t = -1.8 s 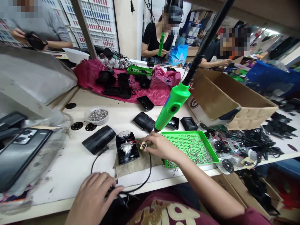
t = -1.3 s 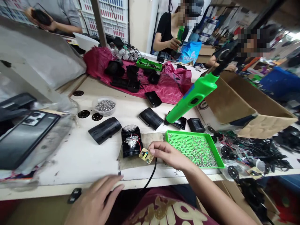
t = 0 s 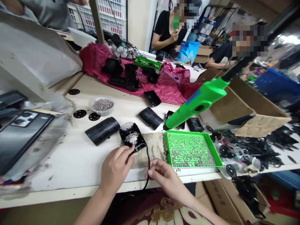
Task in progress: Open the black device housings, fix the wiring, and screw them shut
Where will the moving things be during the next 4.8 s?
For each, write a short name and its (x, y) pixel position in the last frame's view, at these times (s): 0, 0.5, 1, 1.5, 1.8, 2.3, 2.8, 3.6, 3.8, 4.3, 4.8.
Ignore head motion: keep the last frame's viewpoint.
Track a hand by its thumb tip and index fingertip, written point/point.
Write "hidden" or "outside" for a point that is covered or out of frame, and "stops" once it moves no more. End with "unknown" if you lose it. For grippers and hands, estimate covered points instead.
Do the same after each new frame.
curved black housing cover: (150, 118) (150, 118) (150, 118) (150, 118) (150, 118) (150, 118) (148, 117) (148, 117) (148, 117) (146, 118) (139, 137)
left hand: (134, 153)/(135, 148) (141, 152)/(141, 149) (140, 154)/(142, 149) (140, 155)/(142, 149) (140, 155)/(141, 150) (140, 153)/(142, 148) (129, 154)/(129, 144) (137, 157)/(140, 149) (136, 157)/(139, 150) (134, 159)/(137, 149) (112, 153)/(115, 141)
right hand: (147, 171)/(148, 170) (154, 141)/(153, 143) (154, 146)/(152, 148) (149, 146)/(148, 149) (149, 148)/(147, 150) (152, 152)/(148, 152) (152, 127)/(155, 114) (155, 127)/(156, 117) (151, 129)/(156, 118) (149, 131)/(156, 115) (137, 156)/(147, 135)

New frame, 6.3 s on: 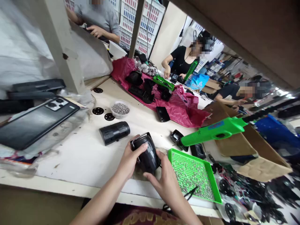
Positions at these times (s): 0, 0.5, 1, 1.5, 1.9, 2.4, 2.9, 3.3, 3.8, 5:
black device housing with wiring and cord: (144, 156) (145, 152) (143, 149) (147, 158) (155, 168) (156, 178) (148, 174) (145, 167) (146, 165) (149, 164)
curved black housing cover: (146, 153) (147, 148) (145, 146) (149, 155) (157, 165) (158, 176) (150, 172) (147, 165) (147, 164) (150, 162)
green electric screwdriver: (214, 132) (214, 132) (214, 132) (214, 132) (214, 132) (214, 132) (214, 132) (214, 132) (212, 126) (259, 157)
left hand: (147, 142)/(140, 135) (152, 136)/(146, 134) (143, 144)/(145, 142) (152, 157)/(144, 146) (163, 178)/(150, 154) (159, 179)/(148, 158) (153, 175)/(147, 157) (147, 166)/(144, 155) (151, 164)/(143, 151) (155, 159)/(145, 148)
right hand: (146, 170)/(156, 150) (143, 166)/(158, 145) (158, 166)/(161, 154) (163, 166)/(164, 161) (171, 179)/(160, 153) (171, 165)/(159, 151) (181, 151)/(163, 147) (187, 153)/(177, 148) (229, 125)/(198, 112) (244, 165)/(217, 140)

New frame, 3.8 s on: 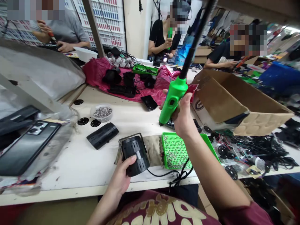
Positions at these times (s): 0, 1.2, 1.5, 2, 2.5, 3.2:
black device housing with wiring and cord: (135, 157) (137, 155) (137, 153) (139, 155) (140, 154) (138, 150)
curved black housing cover: (135, 155) (137, 153) (138, 151) (140, 153) (140, 153) (138, 149)
green electric screwdriver: (173, 101) (204, 121) (196, 123) (208, 123) (181, 125) (210, 135)
left hand: (136, 154)/(132, 145) (138, 149)/(133, 142) (141, 149)/(134, 142) (143, 149)/(135, 141) (145, 151)/(138, 141) (141, 146)/(135, 140)
right hand: (187, 94)/(164, 91) (199, 131)/(180, 114) (191, 136)/(171, 116) (208, 136)/(176, 115) (172, 145)/(147, 116) (216, 154)/(176, 123)

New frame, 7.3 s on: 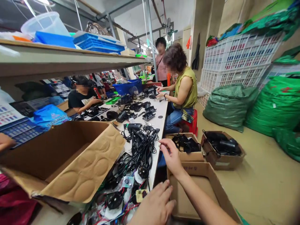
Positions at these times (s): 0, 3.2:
left hand: (174, 206)/(176, 198) outside/(181, 218)

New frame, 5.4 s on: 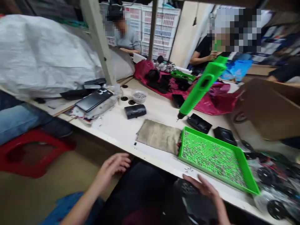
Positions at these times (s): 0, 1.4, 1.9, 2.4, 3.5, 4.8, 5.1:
green electric screwdriver: (202, 88) (202, 88) (198, 90) (217, 98) (260, 97) (247, 101) (266, 118)
closed black device with bracket and cord: (190, 203) hidden (145, 132) (151, 135) (155, 136) (161, 141) (157, 131)

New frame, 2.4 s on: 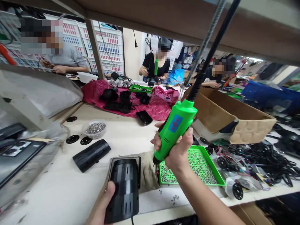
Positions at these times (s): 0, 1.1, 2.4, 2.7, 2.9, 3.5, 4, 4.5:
green electric screwdriver: (174, 130) (208, 142) (201, 150) (221, 167) (222, 169) (218, 161) (220, 165) (201, 176)
closed black device with bracket and cord: (123, 189) (129, 187) (138, 189) (129, 179) (129, 178) (126, 181) (132, 175) (136, 179)
left hand: (118, 179)/(119, 172) (132, 179)/(121, 167) (143, 179)/(129, 165) (132, 169)/(123, 160) (133, 168)/(124, 161) (131, 173)/(120, 162) (136, 169)/(124, 160) (142, 171)/(133, 162)
right hand: (191, 130)/(157, 128) (228, 158)/(167, 138) (232, 168)/(166, 153) (214, 163)/(192, 155) (210, 171)/(183, 160) (262, 195)/(178, 158) (239, 180)/(183, 157) (176, 175)/(160, 184)

